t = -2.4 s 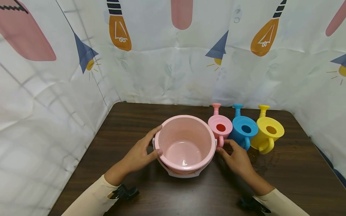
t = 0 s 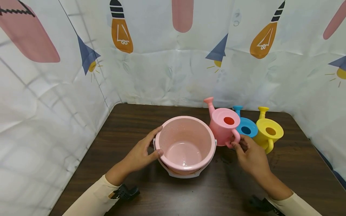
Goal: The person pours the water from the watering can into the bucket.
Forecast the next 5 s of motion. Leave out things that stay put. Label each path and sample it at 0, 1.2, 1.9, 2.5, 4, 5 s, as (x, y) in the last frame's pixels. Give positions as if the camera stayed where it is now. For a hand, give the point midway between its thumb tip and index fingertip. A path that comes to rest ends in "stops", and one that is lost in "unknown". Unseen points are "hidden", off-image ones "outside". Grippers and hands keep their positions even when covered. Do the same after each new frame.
pink watering can: (224, 125) (236, 123) (236, 128) (233, 131) (227, 129) (223, 130)
right hand: (231, 140) (254, 134) (258, 132) (256, 131) (247, 122) (240, 121)

